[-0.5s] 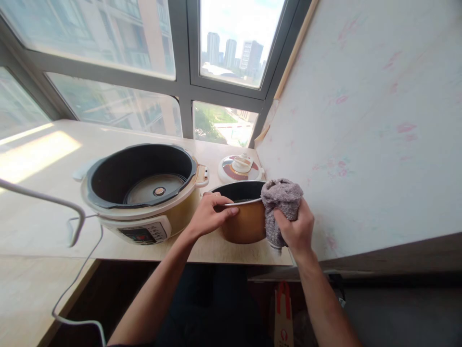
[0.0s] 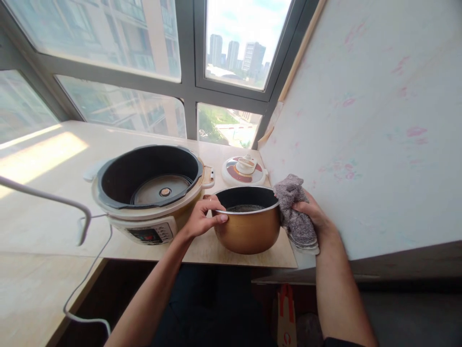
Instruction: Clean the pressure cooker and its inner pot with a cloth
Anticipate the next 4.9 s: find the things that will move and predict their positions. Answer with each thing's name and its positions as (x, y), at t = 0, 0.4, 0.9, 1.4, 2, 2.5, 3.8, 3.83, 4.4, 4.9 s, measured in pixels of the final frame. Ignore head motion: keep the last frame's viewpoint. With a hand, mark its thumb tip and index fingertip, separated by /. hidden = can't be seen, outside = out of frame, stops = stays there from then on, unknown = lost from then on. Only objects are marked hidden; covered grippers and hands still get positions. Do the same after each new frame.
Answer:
gold and black inner pot: (247, 218) (253, 219) (239, 227) (246, 219) (247, 224) (250, 212) (251, 221) (250, 221) (252, 223) (236, 226)
gray-purple cloth: (296, 212) (292, 216) (258, 227) (286, 221) (296, 224) (287, 235) (297, 228) (297, 228) (293, 236) (261, 231)
left hand: (228, 217)/(224, 218) (236, 221)/(238, 213) (243, 211)/(240, 223) (226, 204)/(220, 219) (220, 206)/(214, 223) (262, 220)/(256, 223) (224, 194)/(225, 213) (223, 194)/(224, 213) (239, 204)/(242, 214) (245, 202)/(232, 218)
right hand: (290, 205)/(282, 191) (285, 208)/(282, 192) (253, 220)/(263, 204) (283, 208)/(287, 202) (292, 213)/(287, 204) (280, 216)/(284, 208) (296, 216)/(292, 208) (296, 217)/(292, 208) (291, 209)/(288, 203) (255, 232)/(270, 209)

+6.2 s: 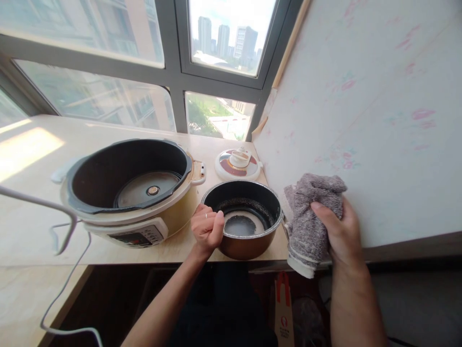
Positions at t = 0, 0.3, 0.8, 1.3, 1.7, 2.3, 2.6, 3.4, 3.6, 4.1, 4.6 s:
gray-purple cloth: (312, 220) (287, 208) (263, 220) (244, 223) (235, 230) (232, 212) (250, 222) (256, 226) (255, 225) (248, 194) (235, 228)
left hand: (222, 212)/(214, 238) (231, 226)/(219, 247) (229, 229)/(218, 248) (232, 230)/(208, 199) (215, 240)/(201, 200) (223, 226)/(210, 201) (221, 227)/(214, 203) (219, 226)/(217, 206) (220, 227)/(218, 208) (220, 229)/(223, 211) (221, 228)/(215, 206)
right hand: (310, 201)/(315, 196) (281, 188)/(287, 176) (241, 201)/(246, 192) (227, 210)/(229, 200) (238, 235)/(226, 228) (229, 201)/(223, 194) (236, 211)/(234, 199) (237, 239)/(222, 238) (257, 236)/(244, 243) (234, 214)/(230, 221) (224, 215)/(217, 208)

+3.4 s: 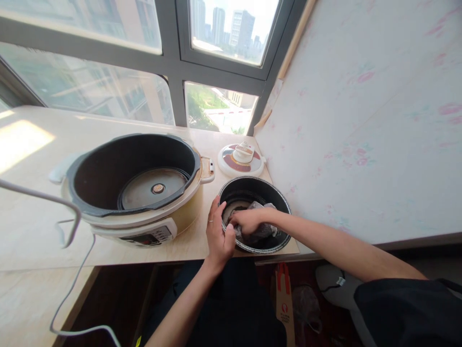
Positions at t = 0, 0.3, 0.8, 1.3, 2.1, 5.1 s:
gray-purple cloth: (263, 222) (262, 221) (253, 190) (243, 224) (288, 223) (285, 242)
left hand: (229, 224)/(226, 203) (230, 225)/(227, 205) (230, 226)/(232, 208) (231, 225)/(224, 203) (227, 226)/(230, 207) (220, 197)/(222, 186)
right hand: (244, 235)/(229, 235) (264, 231)/(251, 238) (240, 210)/(235, 217) (231, 211)/(224, 204) (268, 208)/(263, 204) (295, 221)/(291, 217)

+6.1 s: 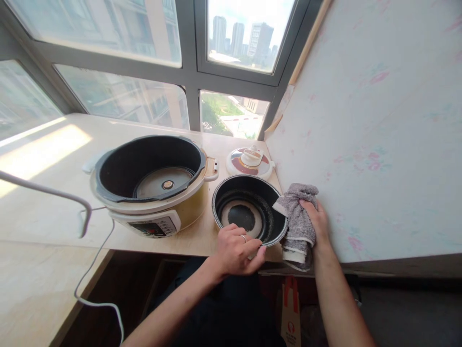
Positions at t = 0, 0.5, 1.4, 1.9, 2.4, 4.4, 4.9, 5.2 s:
gold and black inner pot: (250, 211) (246, 212) (246, 213) (249, 214) (297, 211) (171, 165) (166, 174) (164, 175)
gray-purple cloth: (297, 223) (283, 238) (285, 220) (283, 209) stops
left hand: (263, 246)/(257, 251) (241, 234)/(230, 248) (231, 230)/(200, 208) (237, 231)/(211, 204) unknown
right hand: (300, 200)/(299, 198) (281, 202)/(278, 203) (276, 195)/(278, 195) (286, 207)/(283, 198) (355, 209)/(343, 194) (186, 147)/(201, 135) (193, 167)/(198, 147) (191, 174)/(197, 149)

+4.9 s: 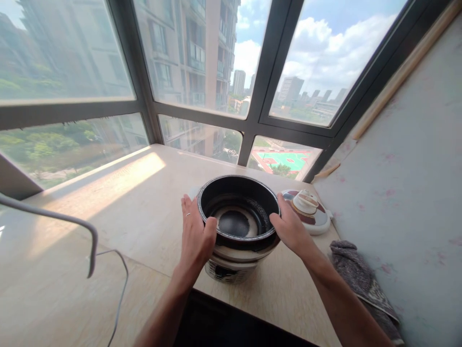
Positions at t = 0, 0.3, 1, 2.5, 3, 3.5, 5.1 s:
white and red cooker lid: (306, 210) (306, 210) hidden (242, 210) (236, 209) (237, 212) (234, 207)
left hand: (210, 217)/(197, 195) (210, 217)/(195, 195) (200, 189)/(197, 183) (197, 191)/(196, 185) (192, 189)/(195, 185) (193, 191)/(196, 186) (194, 194)/(196, 201)

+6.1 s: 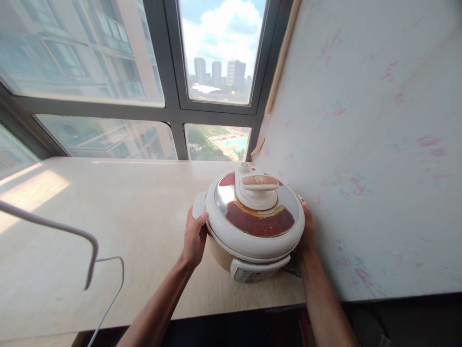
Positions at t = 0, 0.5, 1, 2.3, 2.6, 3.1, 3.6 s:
white and red cooker lid: (255, 207) (268, 212) stops
pressure cooker body: (247, 253) (256, 255) stops
left hand: (206, 212)/(207, 202) (219, 217)/(215, 202) (214, 224)/(215, 204) (171, 262)/(175, 259) stops

